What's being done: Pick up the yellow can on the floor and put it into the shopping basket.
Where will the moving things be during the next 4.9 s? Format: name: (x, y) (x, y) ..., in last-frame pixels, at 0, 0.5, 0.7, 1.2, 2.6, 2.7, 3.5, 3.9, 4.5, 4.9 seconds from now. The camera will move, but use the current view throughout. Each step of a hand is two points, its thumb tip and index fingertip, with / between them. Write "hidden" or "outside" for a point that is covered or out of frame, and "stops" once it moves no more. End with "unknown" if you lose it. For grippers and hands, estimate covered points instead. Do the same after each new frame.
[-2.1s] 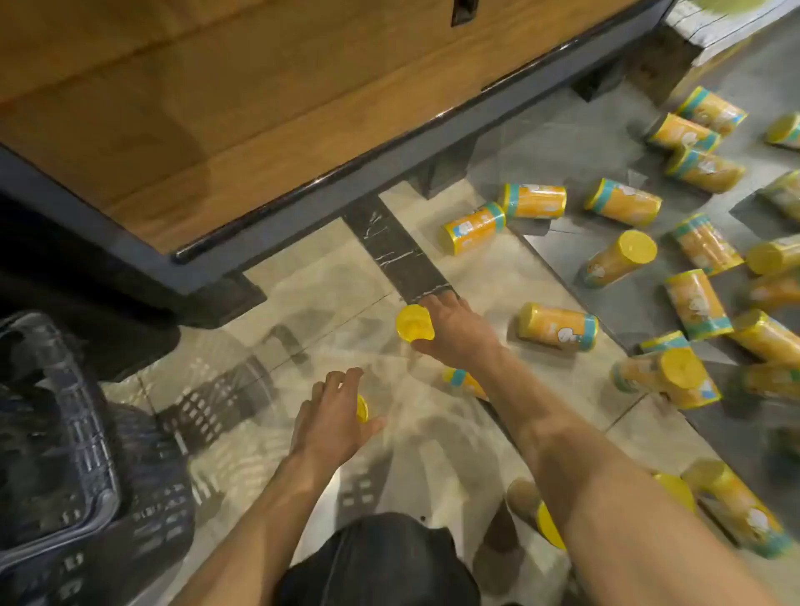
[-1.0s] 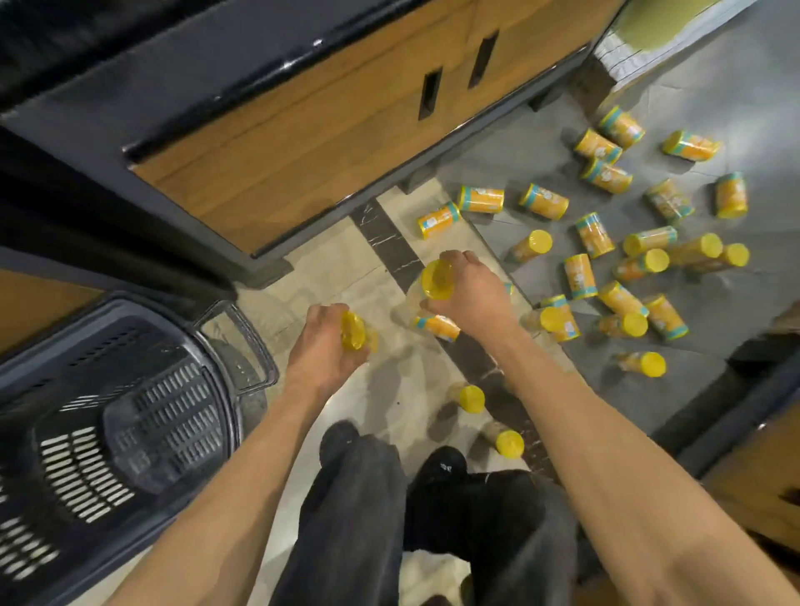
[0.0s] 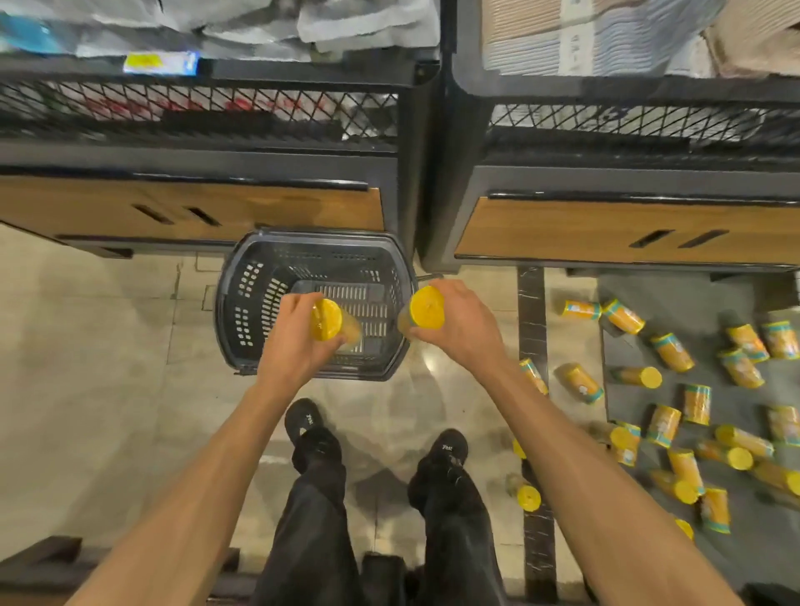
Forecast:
yellow can: (332, 322) (279, 296) (286, 291) (298, 282) (294, 277) stops
yellow can: (422, 310) (330, 291) (326, 288) (317, 282) stops
left hand: (348, 338)/(322, 295) (275, 304)/(261, 277) (285, 299)/(273, 281) (300, 291)/(290, 278) (277, 288)/(274, 272) (268, 284)/(268, 267) (321, 245)/(325, 212) (415, 282)/(433, 247) (552, 475)/(572, 439) (620, 555)/(636, 520)
right hand: (407, 332)/(427, 285) (316, 303)/(331, 270) (313, 299)/(327, 274) (314, 292)/(320, 273) (314, 288)/(327, 271) (316, 286)/(331, 268) (402, 273)/(427, 259) (507, 375)/(535, 371) outside outside

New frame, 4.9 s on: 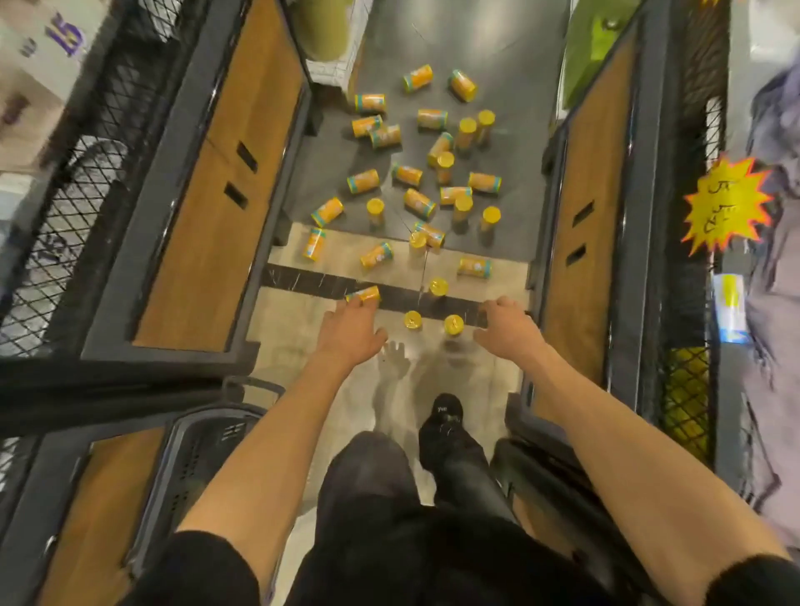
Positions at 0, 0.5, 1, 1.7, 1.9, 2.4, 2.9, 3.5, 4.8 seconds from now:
yellow can: (412, 322) (412, 322) (414, 323) (403, 323) (383, 314) (286, 337) (202, 445) (217, 492) (231, 476)
yellow can: (454, 327) (454, 327) (448, 326) (443, 324) (427, 311) (338, 308) (231, 385) (213, 455) (235, 455)
left hand: (383, 328)/(371, 306) (404, 321)/(399, 307) (413, 326)/(408, 308) (406, 329)/(396, 315) (388, 320)/(376, 305) (291, 333)/(268, 321) (203, 439)/(170, 443) (222, 489)/(196, 499) (236, 475)/(212, 473)
right hand: (476, 331)/(483, 314) (462, 325)/(467, 311) (447, 330)/(454, 313) (440, 332)/(446, 312) (423, 315)/(431, 301) (330, 313)/(342, 293) (217, 397)/(219, 367) (207, 472)/(197, 446) (239, 463)/(221, 450)

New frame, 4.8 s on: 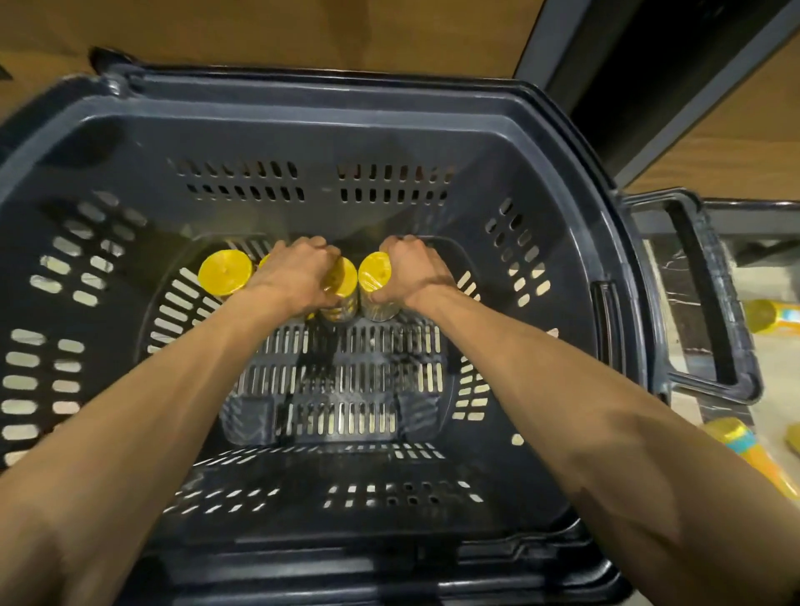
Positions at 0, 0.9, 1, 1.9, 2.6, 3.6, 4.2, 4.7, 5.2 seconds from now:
yellow can: (339, 287) (319, 289) stops
yellow can: (750, 452) (750, 452) (750, 452) (750, 452) (750, 452) (751, 473) outside outside outside
left hand: (343, 300)/(337, 247) (322, 269)/(305, 229) (323, 260)/(305, 217) outside outside (756, 511)/(786, 487) outside outside outside
right hand: (370, 298)/(387, 252) (391, 255)/(404, 226) (413, 245)/(422, 207) outside outside outside outside outside outside

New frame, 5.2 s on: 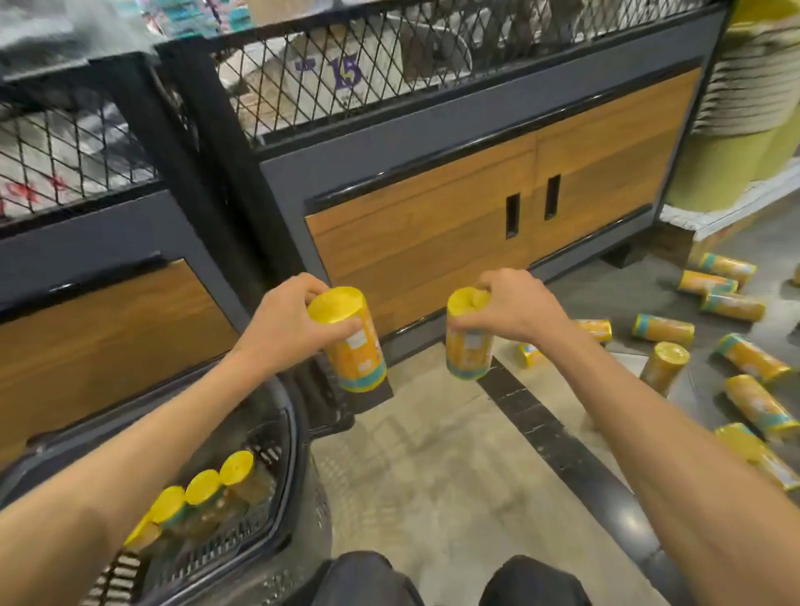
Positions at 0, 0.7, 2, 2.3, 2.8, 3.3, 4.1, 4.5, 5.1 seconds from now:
yellow can: (349, 339) (95, 438) (93, 544) (98, 562) (126, 564) (129, 566) (122, 570) stops
yellow can: (469, 334) (221, 358) (253, 458) (259, 456) (265, 460) (266, 458) stops
left hand: (362, 323)/(335, 298) (88, 415)/(52, 397) (96, 543)/(58, 540) (103, 560)/(64, 555) (127, 575)/(101, 558) (125, 574)/(102, 555) (136, 432)/(125, 417) (229, 369)/(218, 345) (459, 349)/(453, 326)
right hand: (449, 325)/(487, 313) (183, 362)/(213, 312) (247, 467)/(251, 431) (252, 466)/(257, 430) (259, 473)/(265, 439) (260, 470)/(262, 437) (223, 379)/(232, 361) (338, 344)/(338, 320) (581, 386)/(588, 356)

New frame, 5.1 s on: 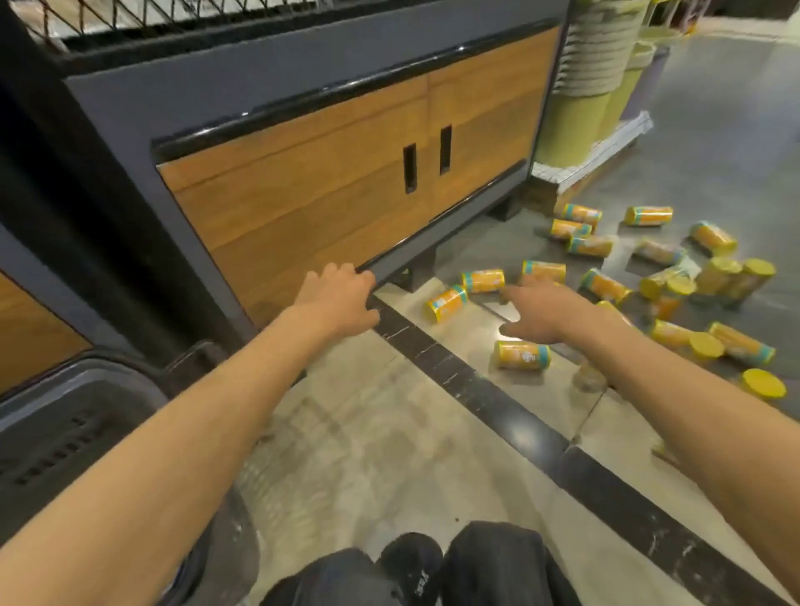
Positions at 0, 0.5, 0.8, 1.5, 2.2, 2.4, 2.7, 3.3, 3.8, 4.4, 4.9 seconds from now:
yellow can: (522, 356) (522, 356) (522, 356) (529, 361) (518, 353) (515, 351) (517, 321) (469, 198) (255, 177) outside outside
yellow can: hidden (596, 362) (596, 362) (603, 356) (597, 354) (597, 340) (602, 316) (612, 158) (401, 82) outside outside
left hand: (378, 310)/(368, 286) (488, 302)/(484, 289) (539, 300)/(537, 291) (552, 365)/(545, 344) (543, 357)/(529, 338) (541, 349)/(522, 330) (542, 314)/(517, 286) (507, 167)/(456, 166) (296, 139)/(219, 139) outside outside
right hand: (499, 328)/(501, 300) (580, 318)/(593, 304) (648, 317)/(657, 310) (601, 364)/(614, 348) (585, 361)/(609, 349) (584, 348)/(609, 337) (584, 325)/(615, 312) (593, 170)/(619, 162) (388, 102)/(403, 95) outside/(19, 157) outside

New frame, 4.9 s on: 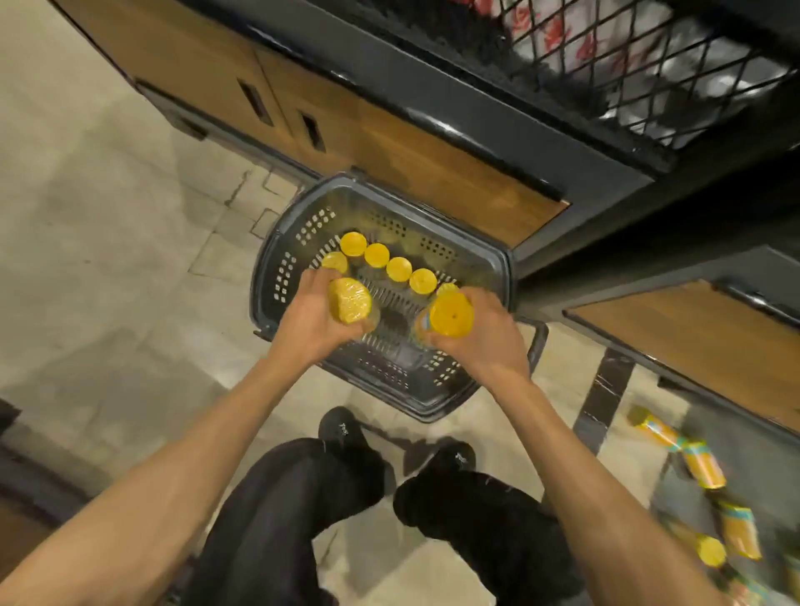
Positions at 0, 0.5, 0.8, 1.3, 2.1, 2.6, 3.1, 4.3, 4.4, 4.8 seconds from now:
yellow can: (354, 305) (357, 290) (359, 281) (359, 285) (356, 284) (350, 285) hidden hidden hidden hidden
yellow can: (445, 317) (391, 296) (384, 288) (377, 288) (376, 291) (381, 290) (381, 290) hidden hidden hidden
left hand: (378, 324)/(341, 280) (366, 309)/(354, 278) (362, 294)/(357, 268) (352, 300)/(360, 270) (354, 295)/(355, 267) (333, 300)/(325, 279) (394, 308)/(385, 275) outside outside outside
right hand: (423, 336)/(451, 297) (383, 310)/(396, 280) (384, 300)/(389, 273) (375, 301)/(381, 275) (375, 305)/(382, 275) (404, 315)/(417, 297) (506, 330)/(517, 304) outside outside outside

